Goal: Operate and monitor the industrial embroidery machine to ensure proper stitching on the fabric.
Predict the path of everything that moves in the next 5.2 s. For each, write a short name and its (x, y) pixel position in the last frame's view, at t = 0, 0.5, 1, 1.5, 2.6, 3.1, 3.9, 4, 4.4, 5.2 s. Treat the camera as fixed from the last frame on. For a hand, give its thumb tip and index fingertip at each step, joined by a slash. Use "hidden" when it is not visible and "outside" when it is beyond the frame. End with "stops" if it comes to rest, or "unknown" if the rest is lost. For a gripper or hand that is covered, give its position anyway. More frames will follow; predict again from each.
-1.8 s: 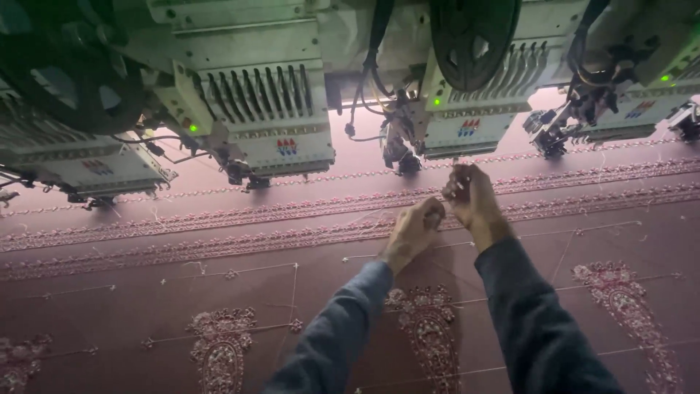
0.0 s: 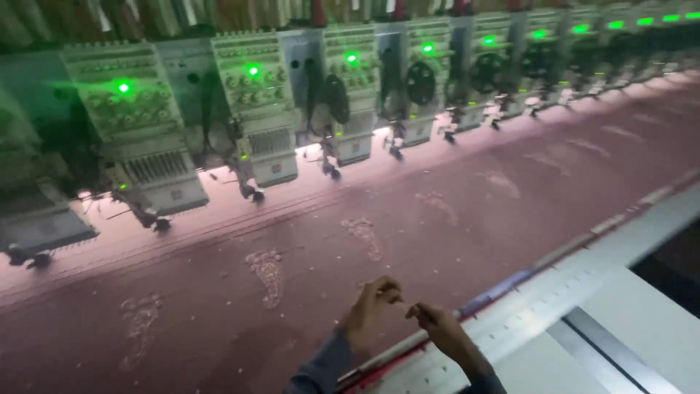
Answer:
left hand: (398, 290)/(401, 291) (515, 380)/(517, 360) outside outside outside/(579, 393) (473, 290)/(460, 271) (322, 227)/(312, 218) (309, 220)/(303, 213) (260, 188)/(259, 190) (272, 173)/(271, 173)
right hand: (415, 308)/(408, 317) outside/(526, 371) outside outside outside (530, 256)/(518, 242) (346, 195)/(335, 190) (330, 194)/(322, 191) (286, 195)/(280, 194) (302, 196)/(299, 194)

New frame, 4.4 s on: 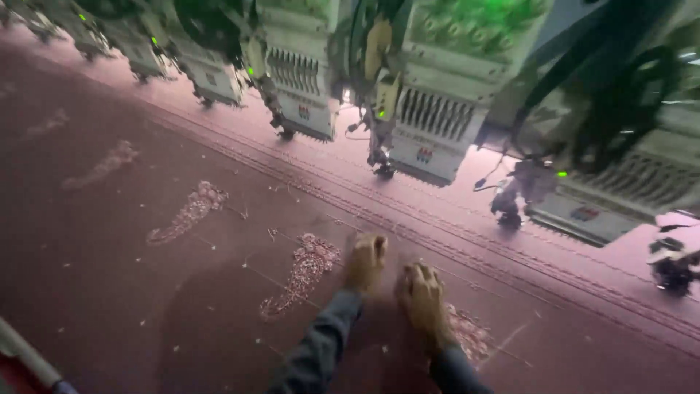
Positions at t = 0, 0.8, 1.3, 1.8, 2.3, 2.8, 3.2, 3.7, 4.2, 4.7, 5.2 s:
thin pink embroidery thread: hidden hidden hidden hidden hidden hidden hidden (476, 282) (491, 274) (484, 304) (474, 391)
left hand: (385, 240)/(384, 240) (416, 237)/(416, 234) (402, 263)/(406, 261) (393, 279)/(403, 280) (384, 274)/(391, 271) (395, 284)/(396, 291) (401, 318)/(412, 311) (482, 281)/(486, 276) (494, 278)/(501, 275) (484, 307)/(492, 306) outside/(476, 393)
right hand: (410, 282)/(405, 271) (413, 330)/(411, 320) (421, 305)/(417, 294) (422, 241)/(422, 243) (419, 218)/(420, 218) (440, 269)/(432, 262) (444, 325)/(444, 310) (506, 355)/(506, 347) (505, 356)/(505, 349) (502, 351)/(501, 347) (496, 328)/(492, 324)

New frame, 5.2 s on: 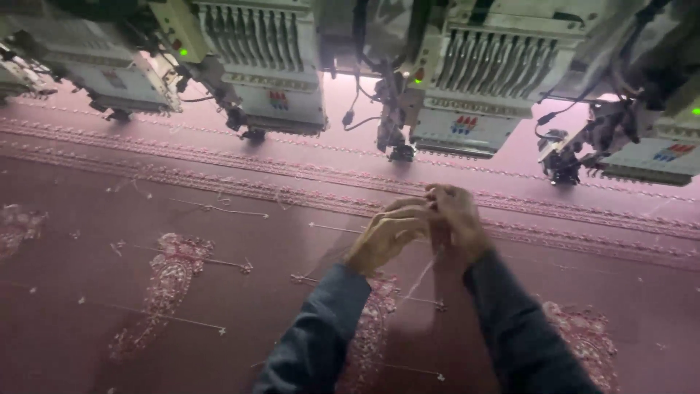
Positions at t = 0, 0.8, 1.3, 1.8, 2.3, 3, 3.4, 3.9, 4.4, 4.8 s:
thin pink embroidery thread: (432, 235) (428, 235) (417, 259) hidden hidden hidden hidden hidden hidden hidden
left hand: (429, 235)/(435, 231) (410, 218)/(418, 220) (418, 230)/(424, 225) (419, 238)/(424, 241) (463, 205)/(462, 198) (505, 185)/(505, 180) (516, 172)/(521, 165) (513, 183)/(514, 184) (502, 224)/(512, 224) (481, 203)/(485, 203)
right hand: (429, 189)/(425, 189) (420, 151)/(418, 141) (373, 183)/(364, 183) (520, 225)/(512, 223) (480, 216)/(476, 214) (533, 221)/(525, 217) (535, 221)/(526, 217) (530, 218)/(522, 216) (547, 187)/(542, 188) (552, 171)/(549, 156)

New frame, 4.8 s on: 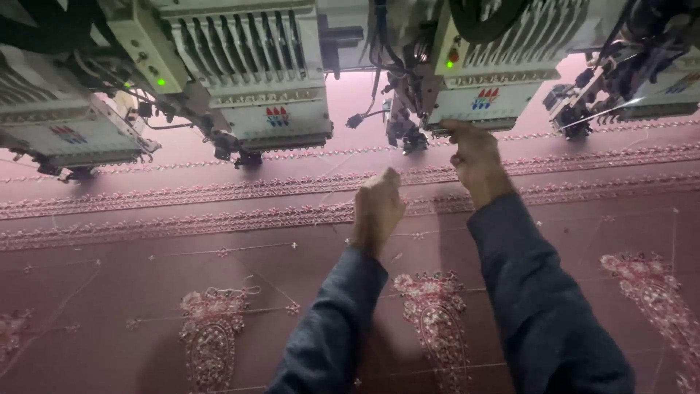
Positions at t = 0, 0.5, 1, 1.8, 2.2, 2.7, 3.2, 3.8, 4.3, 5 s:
thin pale embroidery thread: hidden hidden hidden (442, 135) (452, 144) (493, 208) (474, 194) (372, 282) outside hidden
left hand: (393, 186)/(397, 185) (390, 193)/(384, 184) (436, 171)/(440, 169) (450, 132)/(449, 138) (456, 145)/(455, 148) (471, 208)/(489, 200) (496, 287)/(503, 288) (368, 228)/(375, 230) outside unknown
right hand: (451, 136)/(447, 122) (358, 161)/(350, 180) (520, 192)/(514, 193) (505, 191)/(497, 192) (502, 191)/(495, 196) (494, 184)/(491, 188) (469, 121)/(464, 117) (384, 312)/(377, 322) outside unknown

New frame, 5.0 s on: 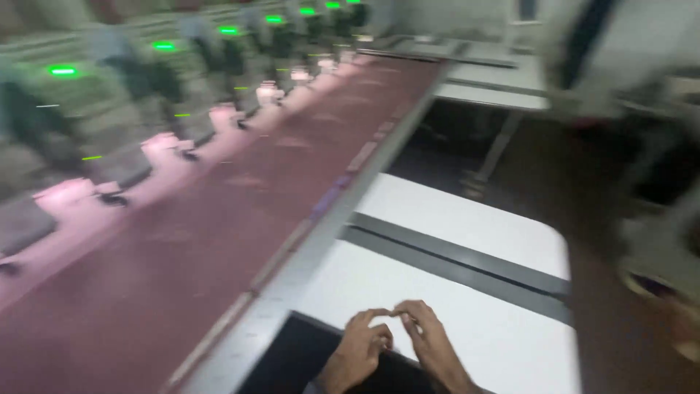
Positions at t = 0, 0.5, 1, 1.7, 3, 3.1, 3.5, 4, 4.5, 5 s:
thin pale embroidery thread: (392, 314) (637, 375) (664, 268) (571, 173) hidden hidden hidden hidden hidden hidden
left hand: (382, 334)/(391, 339) (648, 383)/(660, 381) (657, 272)/(663, 258) (564, 187)/(551, 180) (404, 124)/(398, 115) (395, 115)/(387, 109) (344, 121)/(333, 119) (286, 138)/(277, 137) (218, 141)/(215, 137) (229, 142)/(228, 140)
right hand: (403, 312)/(394, 309) (631, 379)/(624, 362) (679, 293)/(660, 267) (607, 182)/(591, 174) (402, 117)/(395, 116) (390, 116)/(382, 112) (346, 113)/(337, 112) (300, 128)/(293, 126) (255, 133)/(250, 132) (256, 131)/(253, 132)

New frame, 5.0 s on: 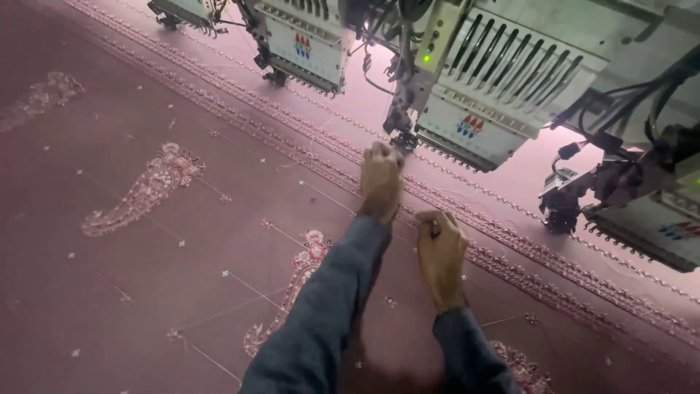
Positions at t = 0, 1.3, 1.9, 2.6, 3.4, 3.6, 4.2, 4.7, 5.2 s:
left hand: (400, 171)/(402, 168) (408, 198)/(414, 198) (451, 219)/(460, 215) (493, 173)/(499, 170) (500, 192)/(504, 184) (518, 231)/(515, 229) (480, 174)/(495, 167) (479, 188)/(486, 185) (497, 196)/(494, 186)
right hand: (423, 223)/(414, 219) (429, 143)/(430, 128) (554, 274)/(546, 264) (504, 239)/(497, 236) (497, 241)/(503, 226) (508, 245)/(512, 228) (498, 212)/(499, 205) (497, 193)/(494, 190) (512, 170)/(516, 167)

